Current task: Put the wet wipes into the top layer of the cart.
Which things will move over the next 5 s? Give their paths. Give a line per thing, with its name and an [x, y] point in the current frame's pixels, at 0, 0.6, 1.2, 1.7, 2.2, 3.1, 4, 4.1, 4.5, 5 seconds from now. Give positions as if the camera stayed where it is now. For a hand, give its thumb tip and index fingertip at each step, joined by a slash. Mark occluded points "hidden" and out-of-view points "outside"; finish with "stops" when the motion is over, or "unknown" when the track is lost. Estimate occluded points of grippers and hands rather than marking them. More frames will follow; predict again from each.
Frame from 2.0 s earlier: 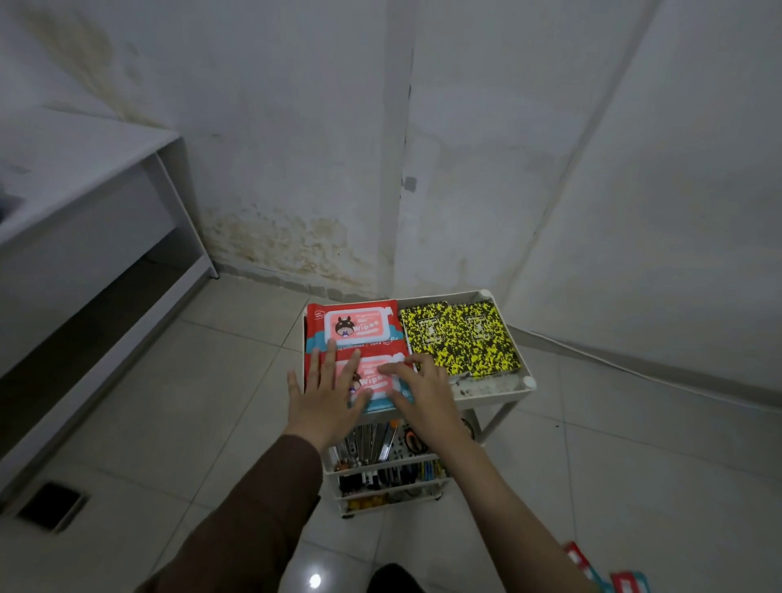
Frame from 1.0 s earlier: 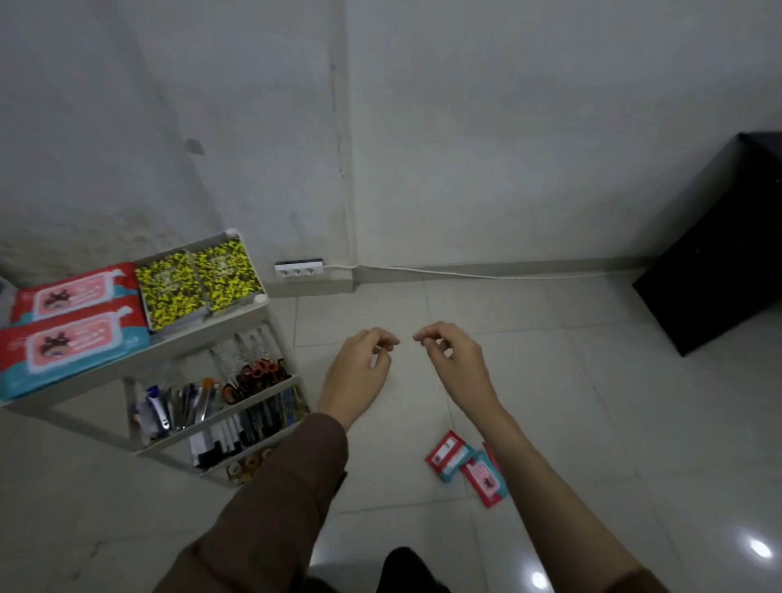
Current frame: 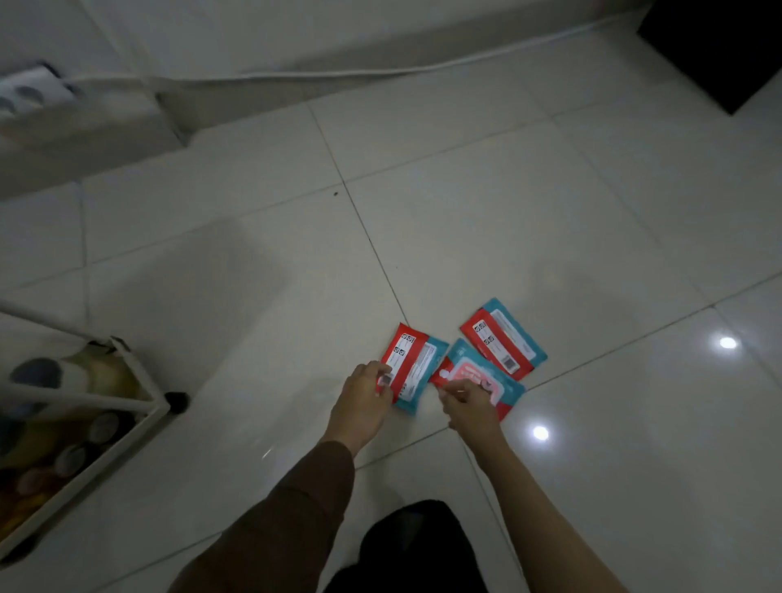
red and teal wet wipes pack with white lid: [412, 367] [393, 350] [374, 173] hidden hidden hidden hidden hidden hidden hidden
left hand: [394, 377]/[392, 365] [382, 333]/[406, 347] [306, 138]/[330, 152] unknown
right hand: [439, 394]/[438, 389] [402, 372]/[403, 357] [461, 153]/[471, 159] unknown

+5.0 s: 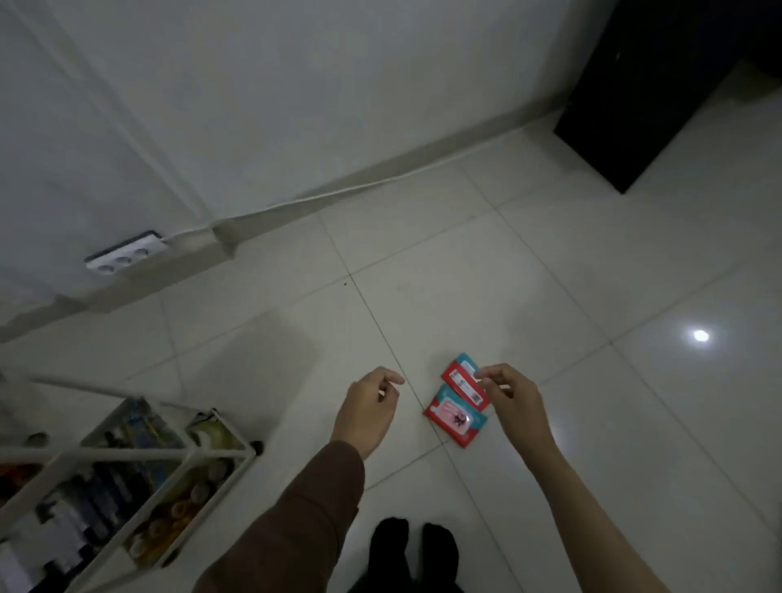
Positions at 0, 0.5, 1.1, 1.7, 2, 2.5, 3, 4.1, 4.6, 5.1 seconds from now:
red and teal wet wipes pack with white lid: [455, 416] [457, 418] [449, 399] [378, 278] [217, 229] hidden hidden hidden hidden hidden
left hand: [390, 390]/[405, 386] [436, 416]/[430, 403] [434, 399]/[427, 391] [382, 287]/[361, 261] [190, 248]/[180, 186] unknown
right hand: [485, 386]/[477, 389] [470, 433]/[479, 430] [463, 405]/[470, 398] [426, 269]/[443, 237] [199, 168]/[181, 105] unknown

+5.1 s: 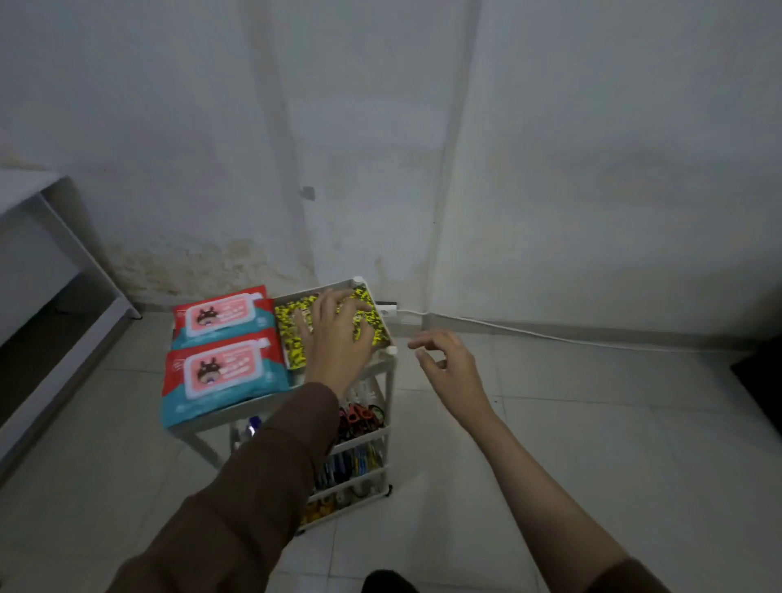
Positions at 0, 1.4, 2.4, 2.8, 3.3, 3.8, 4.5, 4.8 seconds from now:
red and teal wet wipes pack with pink sticker: [620, 553] [620, 553] [615, 506] [637, 409] [449, 282] [208, 332] [217, 315] [212, 313]
left hand: [362, 325]/[366, 312] [573, 563]/[578, 551] [589, 492]/[588, 489] [595, 406]/[593, 394] [390, 296]/[379, 254] [177, 337]/[154, 316] [204, 330]/[173, 309] [197, 325]/[169, 299]
right hand: [419, 355]/[408, 349] [602, 573]/[618, 573] [627, 539]/[630, 523] [658, 429]/[657, 421] [473, 296]/[467, 279] [258, 336]/[253, 323] [254, 320]/[254, 301] [246, 317]/[250, 299]

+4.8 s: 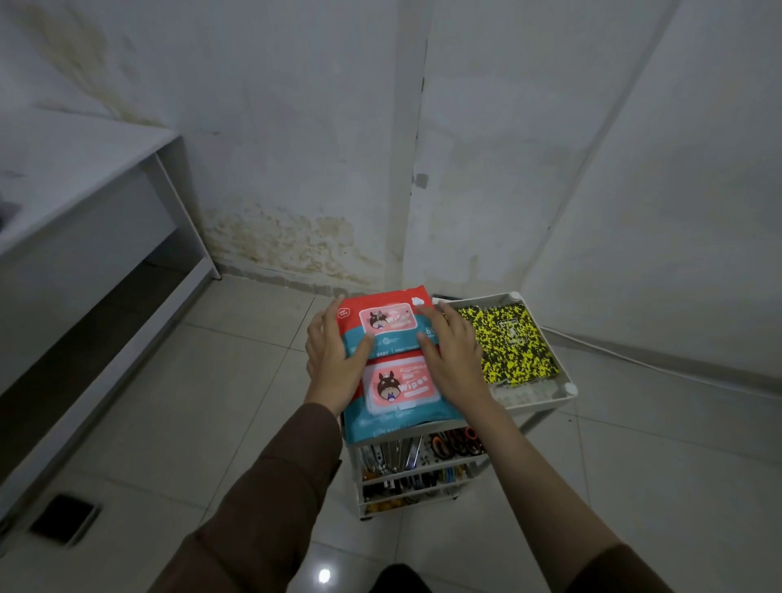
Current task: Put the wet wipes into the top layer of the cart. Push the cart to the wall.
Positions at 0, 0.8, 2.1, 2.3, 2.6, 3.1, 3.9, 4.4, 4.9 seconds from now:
red and teal wet wipes pack with white lid: [400, 391] [400, 391] [408, 393] [408, 393] [412, 394] [415, 397] [425, 405] [460, 389] [495, 382]
red and teal wet wipes pack with pink sticker: [387, 322] [389, 323] [382, 322] [381, 325] [384, 327] [395, 325] [405, 331] [438, 320] [469, 314]
white multi-tier rolling cart: [444, 406] [444, 406] [424, 397] [424, 401] [427, 399] [431, 401] [441, 408] [463, 397] [485, 390]
left hand: [372, 333]/[341, 299] [349, 336]/[335, 312] [368, 313]/[368, 308] [368, 321]/[369, 313] [370, 322]/[373, 317] [374, 320]/[382, 323] [384, 329]/[391, 324] [413, 319]/[420, 317] [443, 315]/[447, 315]
right hand: [420, 330]/[419, 308] [422, 415]/[436, 380] [361, 409]/[391, 395] [363, 405]/[398, 393] [369, 397]/[409, 394] [374, 398]/[412, 393] [387, 412]/[428, 412] [421, 395]/[462, 393] [462, 389]/[506, 387]

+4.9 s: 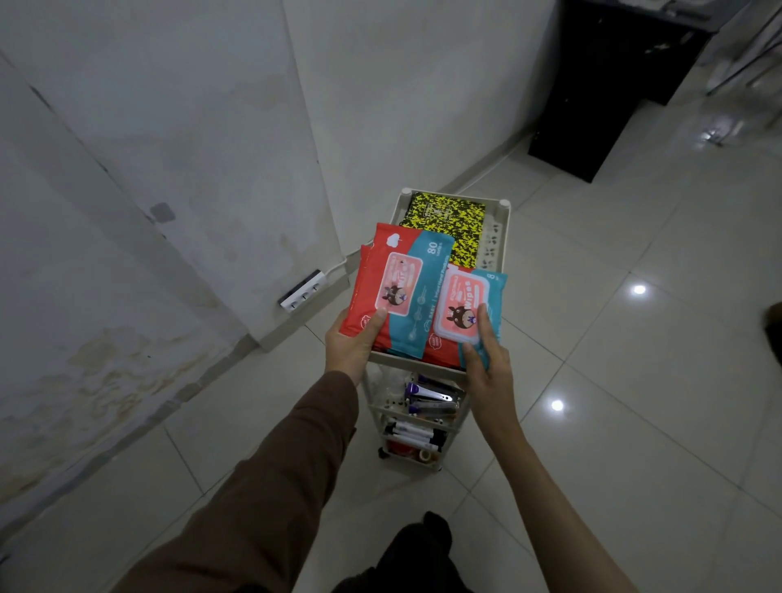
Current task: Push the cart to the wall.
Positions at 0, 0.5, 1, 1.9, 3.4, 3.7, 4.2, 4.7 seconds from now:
red and teal wet wipes pack with white lid: [464, 314] [481, 268] [478, 220] [483, 180] [503, 142] [502, 149] [497, 144] [487, 123]
red and teal wet wipes pack with pink sticker: [401, 287] [421, 243] [427, 199] [440, 157] [468, 117] [465, 125] [456, 127] [448, 106]
white multi-tier rolling cart: [429, 325] [448, 282] [449, 235] [460, 187] [481, 146] [479, 151] [470, 150] [462, 133]
left hand: [382, 311]/[374, 307] [404, 263]/[397, 264] [411, 213]/[404, 212] [422, 173]/[417, 173] [450, 131]/[445, 133] [451, 134]/[442, 137] [443, 139]/[433, 139] [435, 117]/[428, 120]
right hand: [467, 347]/[487, 310] [482, 296]/[499, 265] [478, 245]/[497, 219] [483, 184]/[508, 179] [505, 148]/[523, 143] [503, 157]/[515, 162] [498, 150]/[506, 153] [490, 131]/[498, 133]

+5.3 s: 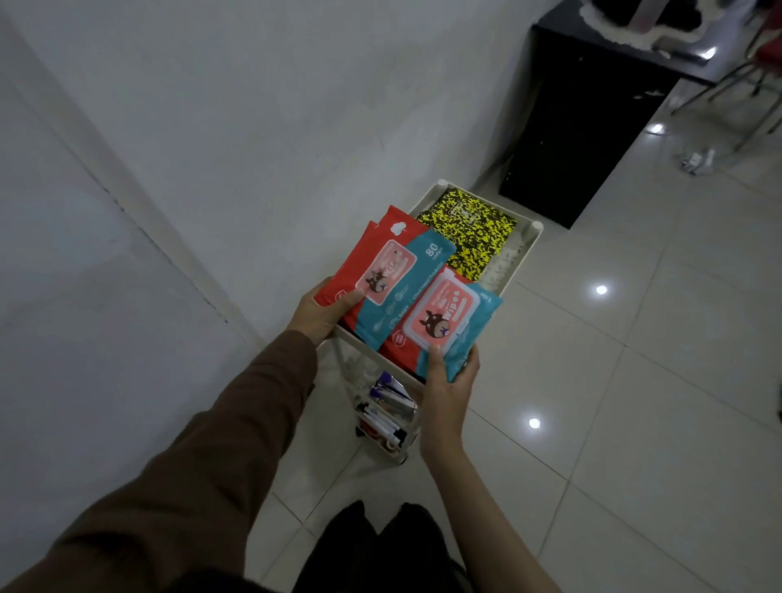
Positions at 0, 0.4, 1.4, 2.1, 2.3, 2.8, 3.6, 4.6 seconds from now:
red and teal wet wipes pack with white lid: [442, 320] [441, 290] [483, 228] [470, 178] [470, 176] [470, 176] [460, 153] [484, 126]
red and teal wet wipes pack with pink sticker: [387, 275] [384, 254] [431, 198] [425, 152] [426, 147] [433, 141] [417, 128] [449, 96]
white multi-tier rolling cart: [418, 320] [406, 295] [447, 241] [450, 196] [448, 191] [449, 182] [437, 171] [469, 141]
left hand: [371, 289]/[358, 284] [362, 275]/[356, 268] [414, 215]/[405, 213] [407, 168]/[402, 171] [410, 162]/[404, 164] [415, 150]/[410, 151] [401, 141]/[395, 143] [433, 109]/[427, 112]
right hand: [436, 346]/[461, 334] [440, 312]/[454, 301] [484, 245]/[493, 240] [472, 188]/[482, 186] [470, 187]/[483, 186] [468, 190]/[487, 195] [462, 165]/[475, 164] [488, 134]/[501, 139]

